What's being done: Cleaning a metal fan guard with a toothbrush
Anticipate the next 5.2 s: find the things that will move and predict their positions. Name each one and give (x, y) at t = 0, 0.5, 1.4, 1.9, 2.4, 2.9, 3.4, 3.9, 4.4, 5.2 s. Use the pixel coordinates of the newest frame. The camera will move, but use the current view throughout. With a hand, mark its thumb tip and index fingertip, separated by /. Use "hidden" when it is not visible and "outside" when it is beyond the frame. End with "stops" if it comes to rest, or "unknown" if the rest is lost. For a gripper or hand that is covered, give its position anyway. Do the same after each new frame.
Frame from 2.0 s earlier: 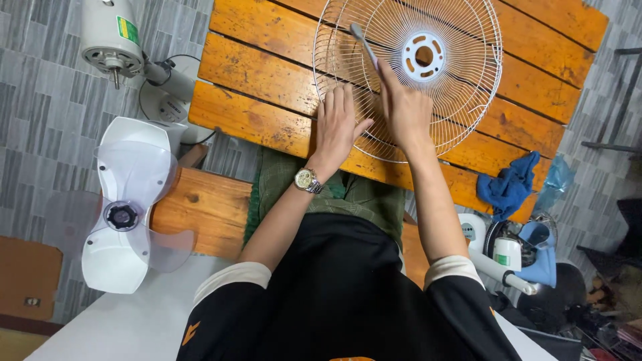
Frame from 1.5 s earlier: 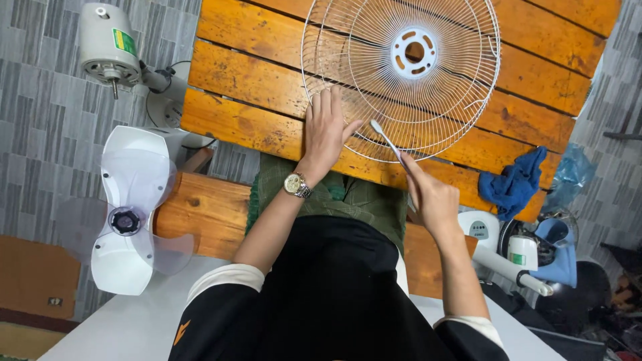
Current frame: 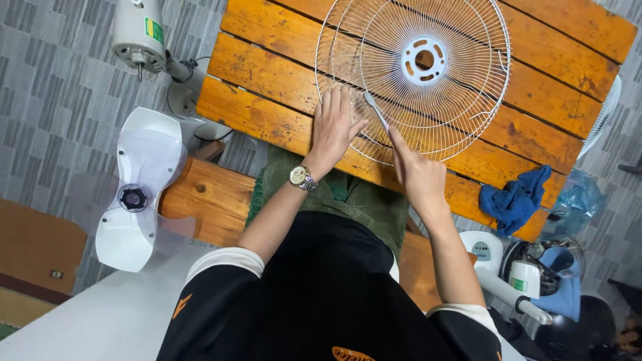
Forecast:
pink and white toothbrush: (383, 120) (366, 88) (364, 77) (379, 85) (482, 136) (492, 141) (498, 123) (502, 125) (455, 164) (466, 164)
right hand: (397, 152)/(391, 129) (382, 120)/(373, 95) (381, 103)/(371, 81) (393, 111)/(386, 89) (480, 168)/(485, 147) (480, 166)/(495, 149) (486, 148)/(501, 131) (494, 148)/(506, 130) (441, 184)/(456, 167) (445, 181)/(447, 177)

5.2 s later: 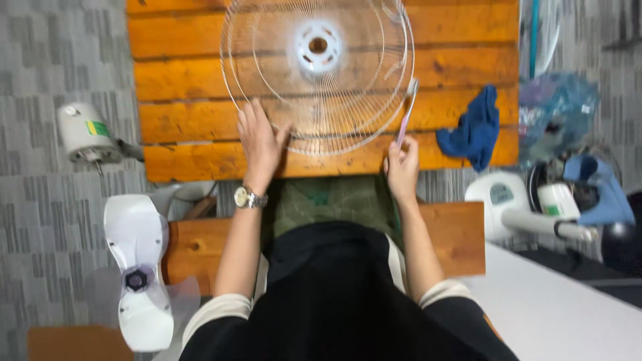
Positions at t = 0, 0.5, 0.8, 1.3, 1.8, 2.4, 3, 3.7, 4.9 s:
pink and white toothbrush: (405, 119) (387, 132) (377, 137) (391, 153) (356, 157) (297, 198) (330, 179) (388, 145) (365, 151)
left hand: (292, 127)/(258, 100) (293, 129)/(257, 100) (292, 117)/(257, 97) (291, 120)/(257, 98) (292, 118)/(256, 97) (292, 117)/(257, 96) (292, 118)/(259, 96) (296, 116)/(259, 94) (296, 115)/(259, 94)
right hand: (393, 144)/(396, 139) (368, 153)/(366, 159) (358, 152)/(359, 163) (381, 167)/(364, 177) (349, 175)/(340, 193) (301, 209)/(298, 230) (328, 193)/(318, 212) (384, 157)/(366, 172) (373, 176)/(372, 189)

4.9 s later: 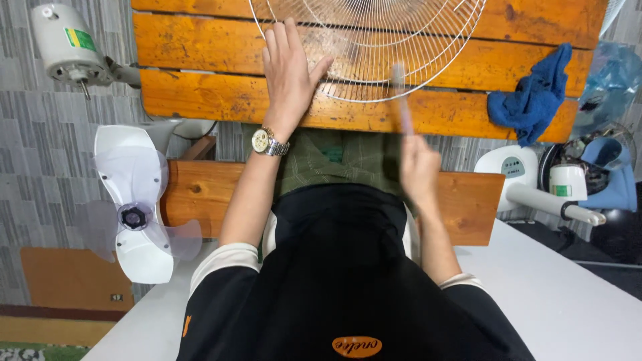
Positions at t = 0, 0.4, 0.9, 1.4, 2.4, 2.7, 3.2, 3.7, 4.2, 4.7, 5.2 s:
pink and white toothbrush: (404, 108) (367, 127) (351, 141) (351, 133) (350, 125) (350, 122) (349, 117) (352, 114) (351, 119) (348, 114) (348, 111)
right hand: (410, 139)/(404, 153) (373, 153)/(365, 162) (355, 153)/(355, 178) (355, 146)/(354, 172) (352, 140)/(346, 157) (351, 137)/(343, 151) (353, 131)/(349, 147) (357, 128)/(359, 149) (355, 135)/(353, 155) (351, 129)/(344, 149) (345, 128)/(339, 142)

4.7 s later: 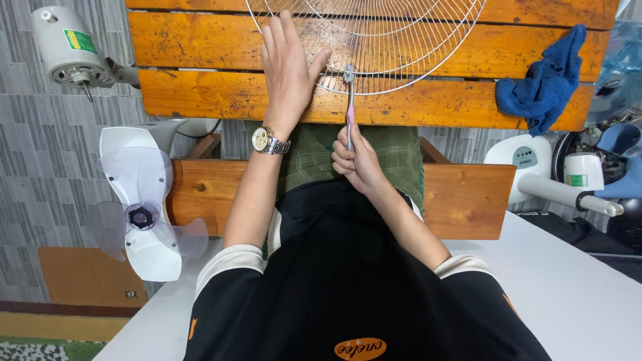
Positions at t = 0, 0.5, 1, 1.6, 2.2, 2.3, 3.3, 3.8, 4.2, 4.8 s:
pink and white toothbrush: (350, 107) (349, 104) (347, 106) (348, 113) (350, 115) (350, 116) (430, 121) (476, 75) (451, 64) (484, 41)
left hand: (329, 47)/(288, 11) (331, 46)/(288, 10) (330, 45)/(289, 9) (331, 43)/(289, 8) (329, 44)/(288, 6) (330, 44)/(287, 6) (331, 44)/(288, 8) (331, 59)/(290, 14) stops
right hand: (353, 123)/(346, 144) (347, 122)/(341, 137) (345, 120)/(338, 134) (340, 137)/(335, 133) (343, 141)/(340, 133) (345, 142)/(342, 133) (429, 148)/(432, 141) (482, 101)/(464, 109) (447, 89)/(423, 101) (483, 66)/(467, 72)

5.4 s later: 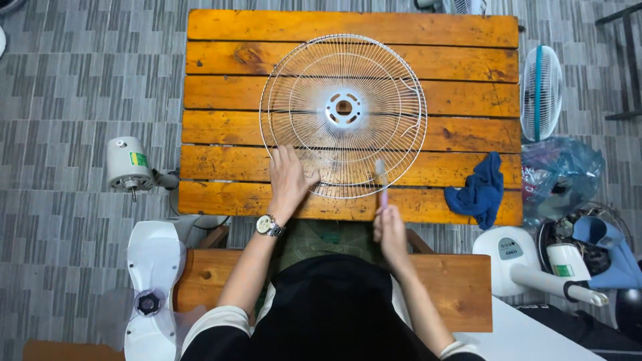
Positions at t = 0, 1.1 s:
pink and white toothbrush: (383, 189) (434, 185)
right hand: (388, 210)/(376, 215) (428, 204)/(430, 201)

